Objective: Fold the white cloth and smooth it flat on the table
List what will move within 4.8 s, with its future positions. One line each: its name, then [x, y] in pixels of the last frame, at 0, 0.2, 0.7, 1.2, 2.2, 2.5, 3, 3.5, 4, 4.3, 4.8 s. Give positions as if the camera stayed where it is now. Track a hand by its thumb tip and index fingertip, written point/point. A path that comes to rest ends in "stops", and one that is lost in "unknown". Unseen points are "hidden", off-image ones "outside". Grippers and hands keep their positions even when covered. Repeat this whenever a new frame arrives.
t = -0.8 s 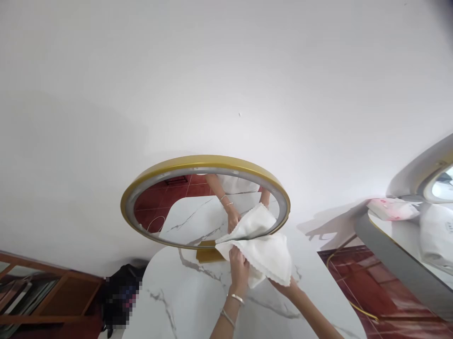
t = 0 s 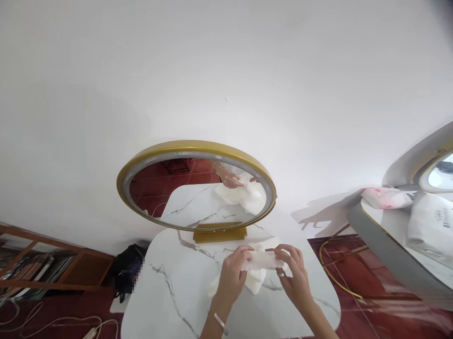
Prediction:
white cloth: [253, 270] [258, 280] [251, 284] [252, 285] [301, 337] outside [279, 289] [274, 273] [271, 258] [270, 260] [275, 264]
left hand: [241, 270]/[253, 264] [241, 286]/[254, 277] [249, 307]/[260, 300] [243, 309]/[249, 303] [217, 330]/[220, 327] [223, 286]/[221, 276] [248, 269]/[248, 258] [255, 236]/[245, 226] [250, 223]/[247, 217] [251, 227]/[250, 221] [265, 230]/[267, 220]
right hand: [278, 264]/[271, 258] [274, 272]/[267, 269] [268, 293]/[266, 292] [271, 295]/[273, 291] unknown

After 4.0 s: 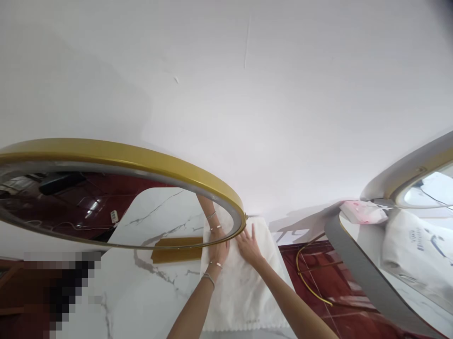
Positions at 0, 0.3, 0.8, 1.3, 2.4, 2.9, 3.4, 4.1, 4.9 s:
white cloth: [242, 280] [240, 283] [246, 290] [258, 290] [248, 321] [248, 320] [205, 327] [141, 329] [134, 309]
left hand: [224, 237]/[221, 228] [224, 242]/[224, 234] [239, 246]/[242, 234] [258, 289]/[253, 266] [239, 326]/[233, 301] [225, 281]/[217, 263] [192, 287]/[182, 269] [133, 289]/[128, 273] [128, 270]/[124, 255]
right hand: [236, 242]/[232, 229] [229, 247]/[226, 235] [246, 255]/[242, 239] [269, 276]/[270, 256] [262, 329]/[264, 299] outside/[258, 312] outside/[207, 324] outside/[148, 316] [147, 265]/[155, 248]

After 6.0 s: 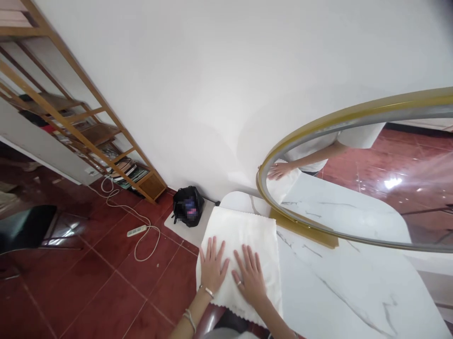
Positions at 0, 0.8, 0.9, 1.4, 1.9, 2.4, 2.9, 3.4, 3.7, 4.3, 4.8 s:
white cloth: [242, 262] [274, 265] [260, 256] [257, 259] [340, 303] [393, 329] [390, 332] outside outside outside outside
left hand: [228, 259]/[226, 241] [259, 256]/[260, 239] [247, 249]/[248, 234] [243, 256]/[242, 240] [322, 294]/[318, 269] [348, 285]/[335, 263] [369, 257]/[359, 253] [438, 266]/[418, 258] outside outside outside
right hand: [235, 270]/[235, 251] [265, 271]/[275, 254] [254, 262]/[262, 246] [257, 268]/[260, 251] [335, 310]/[347, 293] outside/[405, 325] outside/[402, 325] outside outside outside outside

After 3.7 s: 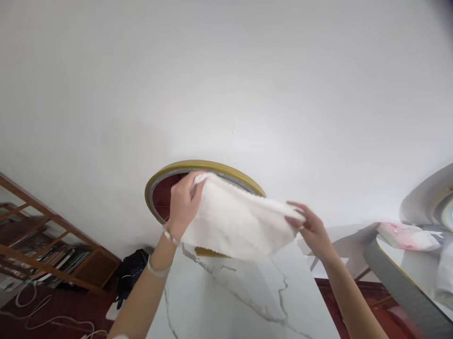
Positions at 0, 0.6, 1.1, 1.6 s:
white cloth: [239, 220] [243, 202] [238, 207] [200, 191]
left hand: [204, 179]/[207, 176] [238, 155]/[244, 157] [260, 186]/[252, 186] [179, 162]/[189, 164]
right hand: [289, 218]/[287, 207] [280, 211]/[291, 203] [266, 215]/[275, 203] [222, 175]/[216, 163]

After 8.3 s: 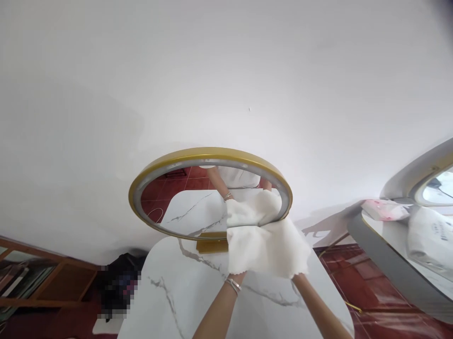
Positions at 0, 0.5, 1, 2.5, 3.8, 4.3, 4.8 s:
white cloth: hidden hidden [229, 305] [234, 305] [274, 294] [350, 322] outside

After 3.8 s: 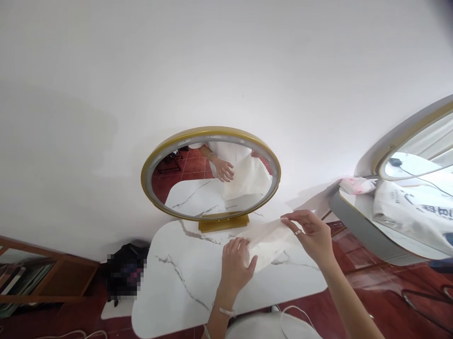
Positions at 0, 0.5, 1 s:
white cloth: [266, 245] [321, 253] [346, 279]
left hand: [251, 255]/[251, 246] [262, 242]/[260, 243] [263, 265]/[258, 265]
right hand: [285, 221]/[289, 218] [382, 224]/[390, 222] [412, 243]/[404, 242]

